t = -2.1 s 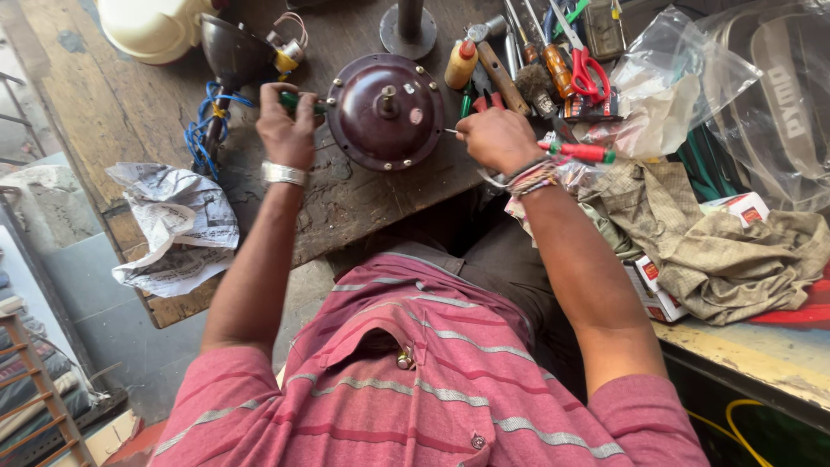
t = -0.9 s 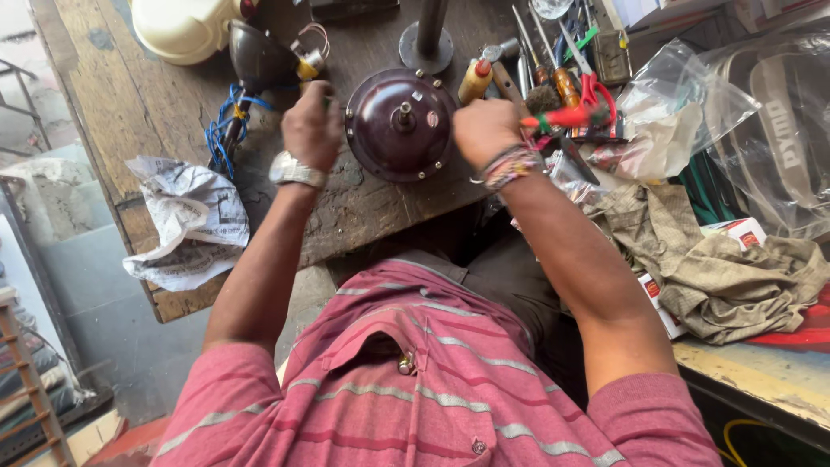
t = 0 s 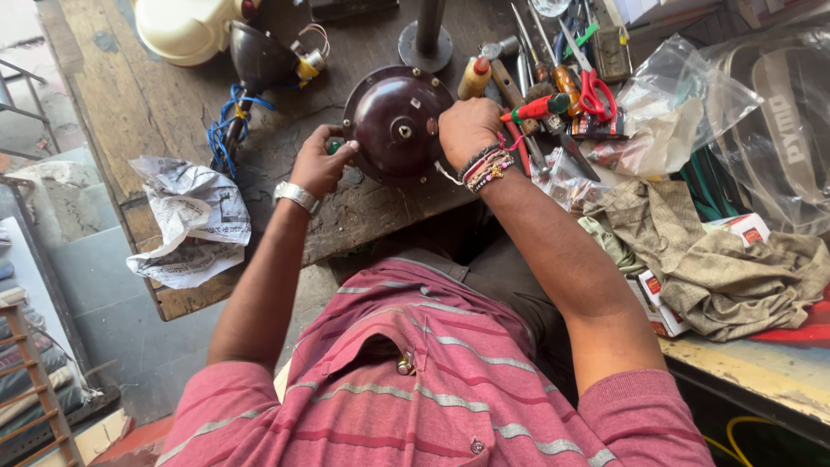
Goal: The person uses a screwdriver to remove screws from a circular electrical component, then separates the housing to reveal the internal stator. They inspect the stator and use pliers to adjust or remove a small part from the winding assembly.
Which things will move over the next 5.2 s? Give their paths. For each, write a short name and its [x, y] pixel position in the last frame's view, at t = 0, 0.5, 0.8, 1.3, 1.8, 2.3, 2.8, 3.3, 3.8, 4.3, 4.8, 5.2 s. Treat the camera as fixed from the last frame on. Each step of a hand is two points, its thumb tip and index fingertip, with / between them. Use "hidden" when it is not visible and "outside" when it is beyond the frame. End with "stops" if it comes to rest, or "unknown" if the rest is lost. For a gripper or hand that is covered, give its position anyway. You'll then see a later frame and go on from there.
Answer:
maroon motor cover with yellow inner ring: [398, 126] [400, 124] [401, 123] [400, 125] [400, 124] [400, 121] [398, 116] [337, 101] [297, 174] [308, 207] stops
small green-handled screwdriver: [335, 145] [341, 131] [345, 120] [79, 22] [319, 141] [330, 138] [320, 129] [242, 106] [288, 173] hidden hidden hidden
long screwdriver with red and green handle: [512, 115] [513, 116] [514, 118] [513, 123] [518, 123] [515, 171] [489, 178] [477, 174] [478, 145] [504, 161] [494, 163] [476, 187]
left hand: [352, 141]/[345, 133] [393, 140]/[384, 109] [369, 112]/[364, 115] [73, 39]/[45, 9] [342, 140]/[330, 121] [354, 138]/[348, 113] [345, 133]/[344, 109] [294, 109]/[289, 75] [283, 170]/[278, 163] [355, 241]/[357, 234] [396, 206]/[412, 176] [461, 230]/[484, 230]
right hand: [458, 127]/[464, 130] [464, 130]/[465, 131] [465, 135]/[466, 135] [462, 133]/[463, 136] [465, 134]/[466, 136] [469, 121]/[476, 113] [456, 118]/[455, 106] [431, 134]/[424, 123] [451, 151]/[452, 146] [525, 104]/[509, 99] [477, 135]/[466, 138] [481, 185]/[450, 183]

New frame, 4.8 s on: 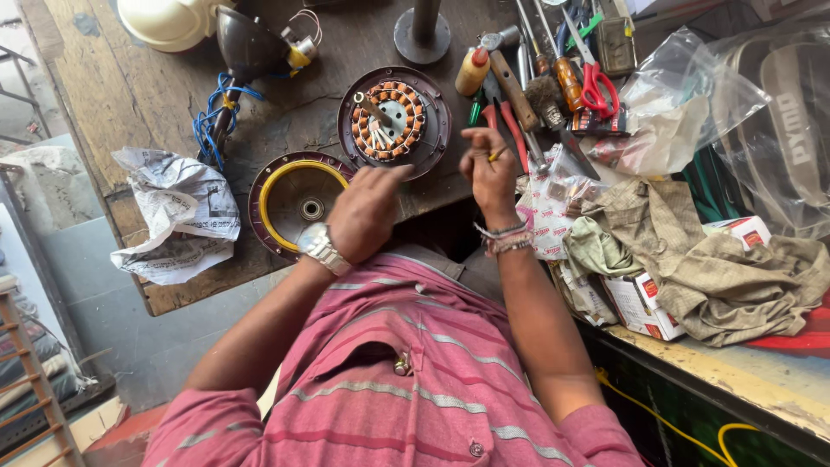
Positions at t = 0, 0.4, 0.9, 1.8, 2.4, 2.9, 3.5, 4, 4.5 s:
maroon motor housing with grey interior: [394, 125] [394, 125] [394, 125] [394, 125] [394, 125] [405, 120] [387, 111] [352, 80] [352, 80]
copper-wound stator with shaft: [388, 121] [388, 121] [388, 121] [388, 121] [388, 121] [403, 115] [321, 73] [412, 154] [454, 150]
long screwdriver with red and green handle: [494, 157] [476, 181] [521, 85] [497, 66] [508, 74] stops
wooden-handled hammer: [507, 78] [507, 78] [507, 78] [512, 47] stops
left hand: [393, 199]/[410, 169] [459, 225]/[482, 226] [418, 219]/[435, 191] [376, 186]/[379, 153] [383, 110]/[379, 99] [400, 89]/[385, 105] [241, 43]/[253, 51] [381, 117]/[387, 125] [430, 113]/[430, 120]
right hand: [478, 128]/[466, 131] [480, 180]/[449, 177] [501, 99]/[515, 79] [492, 111]/[493, 86] [457, 136]/[459, 123] [423, 169]/[452, 126] [399, 167]/[421, 143] [462, 137]/[467, 118] [491, 139]/[484, 126]

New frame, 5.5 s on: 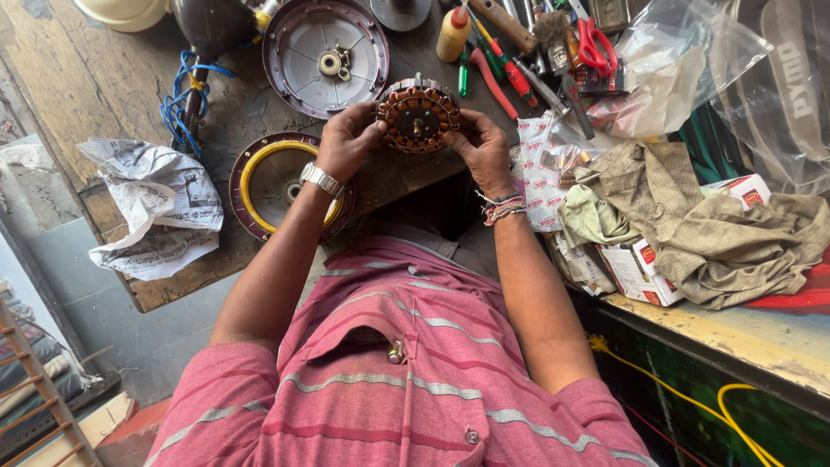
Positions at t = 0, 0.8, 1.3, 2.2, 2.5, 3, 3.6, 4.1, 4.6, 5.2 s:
copper-wound stator with shaft: [418, 117] [413, 95] [407, 100] [421, 92] [420, 93] [424, 87] [421, 88] [428, 87] [424, 87] [418, 103]
left hand: [383, 125]/[383, 106] [376, 99]/[385, 110] [392, 73]/[378, 43] [371, 22]/[374, 36] [371, 39]/[376, 33] [394, 104]/[399, 95] [390, 100]/[392, 98] [376, 106]/[386, 105] [376, 106]/[387, 107] [376, 109]/[391, 120]
right hand: [446, 136]/[454, 112] [444, 100]/[441, 100] [431, 96]/[426, 95] [446, 88]/[439, 88] [445, 90]/[439, 92] [449, 82]/[440, 78] [446, 82]/[439, 78] [455, 83]/[463, 60] [448, 83]/[442, 78] [440, 104]/[436, 94]

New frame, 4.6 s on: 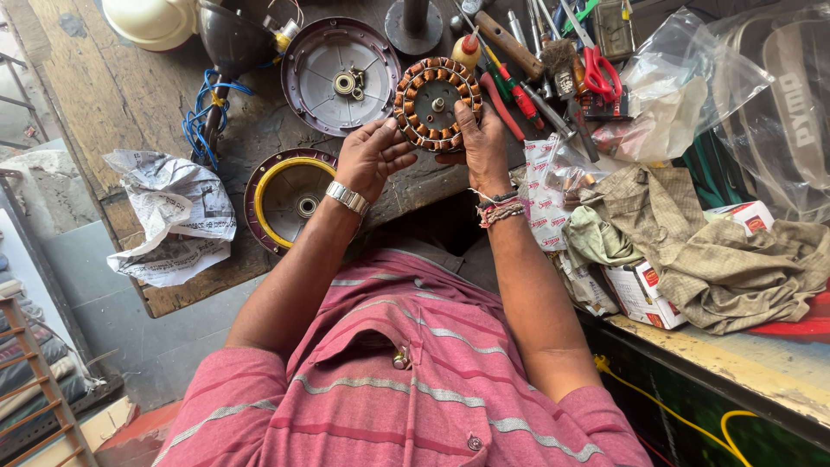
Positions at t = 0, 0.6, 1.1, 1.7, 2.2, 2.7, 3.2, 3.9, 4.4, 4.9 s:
copper-wound stator with shaft: [437, 105] [430, 120] [408, 138] [430, 139] [427, 135] [429, 131] [427, 141] stops
left hand: [390, 121]/[400, 123] [390, 124]/[404, 135] [373, 110]/[392, 103] [397, 141]/[404, 134] [396, 167]/[386, 167] [423, 172]/[401, 104] [406, 157]/[380, 118] [409, 142]/[389, 110] [410, 138]/[391, 109] [410, 136]/[396, 113]
right hand: [461, 102]/[455, 96] [452, 121]/[448, 111] [448, 162]/[451, 119] [464, 128]/[466, 112] [461, 138]/[464, 121] stops

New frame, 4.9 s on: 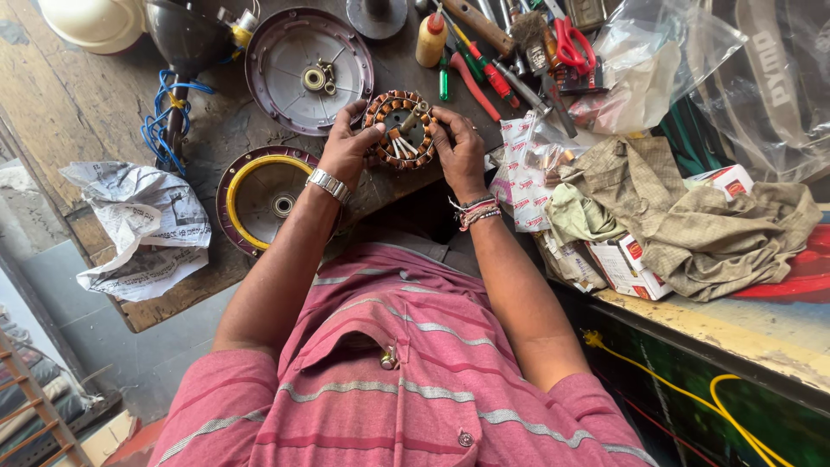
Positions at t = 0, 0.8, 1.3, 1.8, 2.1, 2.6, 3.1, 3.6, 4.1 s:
copper-wound stator with shaft: [399, 130] [401, 131] [403, 131] [404, 133] [402, 133] [401, 133] [404, 133] [401, 134] [380, 101]
red-handled scissors: [567, 32] [556, 32] [571, 78] stops
blue-handled long-nose pliers: hidden hidden hidden outside outside outside outside [548, 55] [534, 31]
left hand: [382, 127]/[366, 104] [390, 142]/[360, 100] [399, 146]/[364, 99] [401, 153]/[361, 103] [401, 153]/[359, 102] [395, 146]/[360, 106] [393, 140]/[363, 102] [383, 139]/[364, 104] [378, 115]/[342, 64]
right hand: [430, 126]/[435, 111] [555, 59]/[565, 40] [574, 6]/outside outside outside outside outside [564, 87]/[552, 93] [562, 30]/[539, 60]

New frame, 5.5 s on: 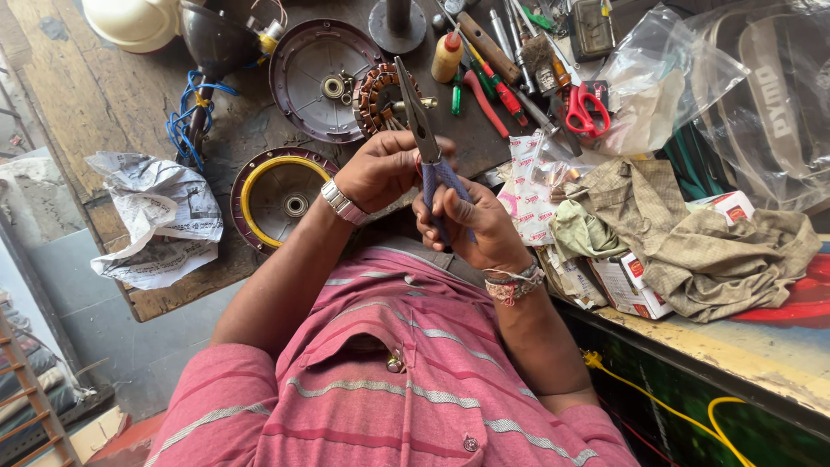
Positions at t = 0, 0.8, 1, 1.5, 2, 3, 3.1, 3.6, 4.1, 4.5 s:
copper-wound stator with shaft: [385, 101] [385, 101] [385, 101] [385, 101] [404, 103] [411, 113] stops
blue-handled long-nose pliers: [431, 156] [447, 156] [450, 159] [565, 187] [551, 198] [437, 188] [437, 186] [448, 182] [435, 186] [444, 184]
left hand: [417, 154]/[442, 145] [433, 162]/[433, 148] [427, 160]/[428, 150] [440, 198]/[446, 190] [403, 85]/[395, 62] [414, 137]/[405, 91] [408, 140]/[400, 93] [408, 145]/[401, 96] [410, 145]/[405, 95] [409, 140]/[401, 90]
right hand: [460, 196]/[443, 212] [455, 185]/[440, 184] [456, 187]/[443, 187] [545, 213]/[543, 219] [529, 223]/[527, 227] [457, 198]/[434, 210] [459, 195]/[438, 208] [443, 203]/[459, 202] [466, 197]/[447, 216] [434, 209]/[447, 211]

